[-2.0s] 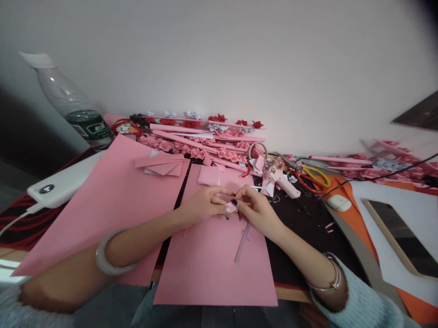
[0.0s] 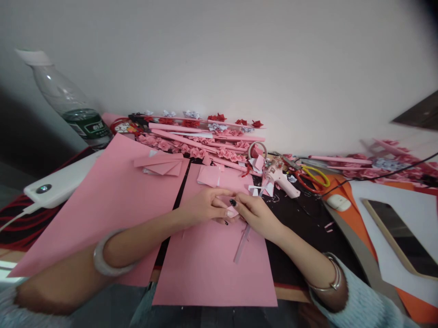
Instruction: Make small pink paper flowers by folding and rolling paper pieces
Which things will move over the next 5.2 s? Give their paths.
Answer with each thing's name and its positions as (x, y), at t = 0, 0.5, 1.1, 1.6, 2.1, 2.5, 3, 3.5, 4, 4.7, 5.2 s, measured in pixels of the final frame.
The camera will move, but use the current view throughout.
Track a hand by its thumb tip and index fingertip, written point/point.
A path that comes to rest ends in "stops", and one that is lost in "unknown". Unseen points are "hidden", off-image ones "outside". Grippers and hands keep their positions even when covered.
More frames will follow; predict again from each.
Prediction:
small folded pink paper piece: (232, 210) (231, 209) (233, 209) (232, 207) (232, 207) (233, 192) (232, 200) (230, 196) (230, 198) (235, 210) (233, 207)
left hand: (235, 214)/(237, 196) (235, 210)/(237, 194) (236, 213)/(238, 193) (235, 211)/(239, 192) (235, 212)/(237, 193) (231, 199)/(235, 194) (235, 203)/(239, 206) (231, 195)/(236, 200) (233, 202)/(235, 202) (238, 217)/(233, 201) (232, 207)/(235, 202)
right hand: (235, 203)/(242, 213) (233, 205)/(243, 214) (237, 204)/(243, 215) (239, 198)/(243, 213) (237, 200)/(241, 211) (239, 195)/(237, 207) (242, 198)/(232, 195) (245, 203)/(229, 195) (248, 200)/(235, 192) (239, 201)/(244, 213) (238, 202)/(247, 213)

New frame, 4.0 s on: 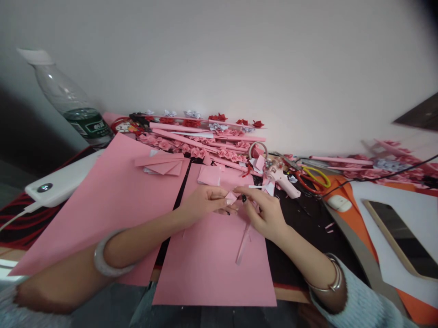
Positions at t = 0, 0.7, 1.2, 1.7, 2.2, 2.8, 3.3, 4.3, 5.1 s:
small folded pink paper piece: (231, 198) (235, 210) (233, 207) (232, 200) stops
left hand: (233, 202)/(236, 202) (238, 217)/(234, 201) (233, 207)/(236, 202) (232, 202)/(230, 200) (229, 195)/(231, 196) (231, 199)/(233, 191) (228, 203)/(235, 192) (229, 198)/(232, 186) (229, 201)/(232, 197)
right hand: (248, 201)/(236, 192) (240, 201)/(245, 213) (239, 202)/(248, 213) (241, 198)/(243, 208) (240, 202)/(235, 199) (240, 200)/(231, 195) (240, 204)/(232, 198) (239, 203)/(237, 199) (238, 205)/(236, 201)

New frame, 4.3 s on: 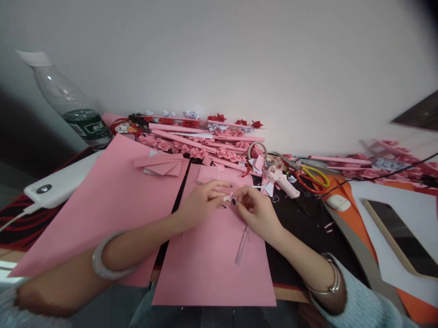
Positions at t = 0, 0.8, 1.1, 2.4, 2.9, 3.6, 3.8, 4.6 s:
left hand: (229, 198)/(231, 187) (228, 202)/(232, 197) (227, 201)/(231, 196) (234, 197)/(230, 193) (229, 194)/(228, 189) stops

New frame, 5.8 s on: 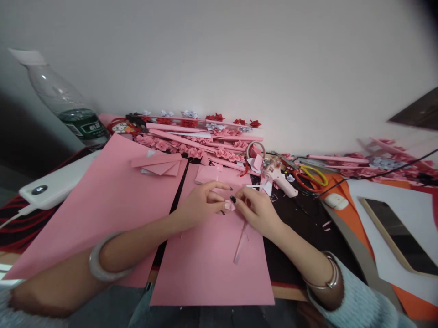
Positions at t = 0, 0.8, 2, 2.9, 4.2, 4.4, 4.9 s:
small folded pink paper piece: (229, 205) (231, 208) (228, 195) (229, 198) (230, 203) (230, 204) (231, 207)
left hand: (231, 205)/(231, 190) (232, 209)/(231, 192) (226, 196)/(231, 192) (225, 200)/(234, 193) (226, 189)/(226, 207) (231, 197)/(227, 220) (231, 201)/(226, 220)
right hand: (237, 200)/(237, 204) (235, 203)/(237, 213) (238, 203)/(235, 206) (234, 207)/(233, 211) (237, 203)/(241, 214) (235, 205)/(242, 216) (235, 203)/(239, 217)

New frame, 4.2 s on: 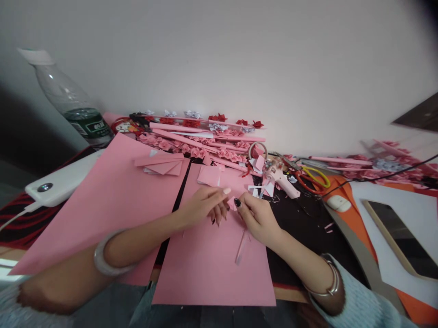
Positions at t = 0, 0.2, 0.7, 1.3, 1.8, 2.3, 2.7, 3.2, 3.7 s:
left hand: (228, 189)/(228, 207) (233, 197)/(229, 219) (234, 201)/(228, 220) (235, 203)/(229, 221) (238, 210)/(234, 223) (232, 206)/(227, 222) (226, 215)/(220, 220) (232, 198)/(234, 202) (227, 198)/(228, 210)
right hand: (239, 203)/(243, 215) (237, 205)/(244, 216) (237, 203)/(241, 217) (239, 203)/(241, 218) (240, 202)/(244, 216) (240, 198)/(248, 211) (232, 210)/(240, 217) (239, 200)/(246, 214) (241, 202)/(236, 193)

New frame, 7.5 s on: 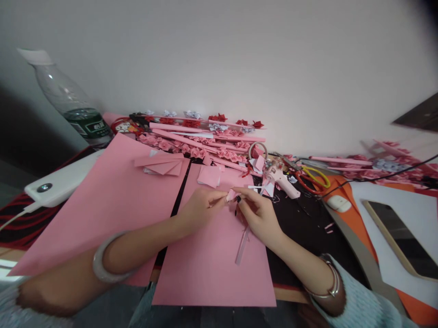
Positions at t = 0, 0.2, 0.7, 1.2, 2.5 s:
left hand: (230, 197)/(229, 210) (230, 198)/(230, 209) (230, 200)/(233, 206) (235, 201)/(239, 204) (233, 197)/(236, 200)

